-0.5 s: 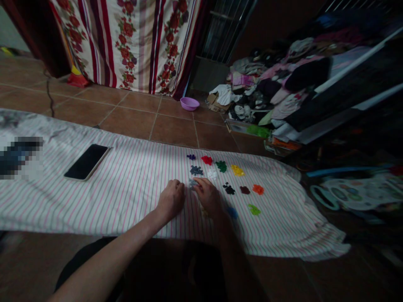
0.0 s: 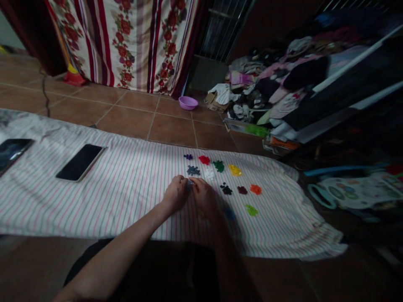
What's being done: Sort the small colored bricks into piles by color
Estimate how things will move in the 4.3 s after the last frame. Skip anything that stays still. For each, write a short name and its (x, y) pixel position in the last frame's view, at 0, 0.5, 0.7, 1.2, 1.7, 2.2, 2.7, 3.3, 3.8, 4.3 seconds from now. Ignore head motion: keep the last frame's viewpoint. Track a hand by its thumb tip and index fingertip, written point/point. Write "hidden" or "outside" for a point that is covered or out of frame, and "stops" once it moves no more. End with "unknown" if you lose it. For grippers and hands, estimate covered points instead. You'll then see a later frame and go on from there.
left hand: (187, 188)/(188, 183) (184, 186)/(190, 180) (185, 186)/(191, 178) (189, 190)/(193, 180) (200, 218)/(203, 216) (196, 220)/(204, 212) (205, 221)/(208, 210) (203, 218)/(207, 212) (205, 218)/(208, 214) unknown
right hand: (195, 184)/(187, 179) (195, 184)/(188, 179) (196, 184)/(188, 179) (202, 183)/(197, 180) (207, 206)/(205, 205) (205, 211)/(201, 209) (218, 195)/(213, 192) (212, 194)/(209, 191) stops

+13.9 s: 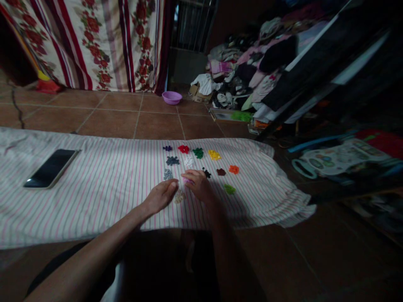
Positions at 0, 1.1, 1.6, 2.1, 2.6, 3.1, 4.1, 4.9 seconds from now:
black smartphone with light case: (52, 169) (52, 169) (52, 169) (52, 169) (52, 169) (52, 169) (45, 162) (54, 164)
pile of pink bricks: (188, 181) (188, 179) (188, 179) (188, 179) (187, 179) (187, 180) (180, 177) (180, 177)
right hand: (187, 182)/(180, 176) (188, 181)/(181, 175) (189, 181)/(183, 175) (187, 180)/(182, 175) (187, 181)/(180, 176) (185, 180)/(180, 176) (111, 200)/(105, 202) (110, 192)/(108, 193)

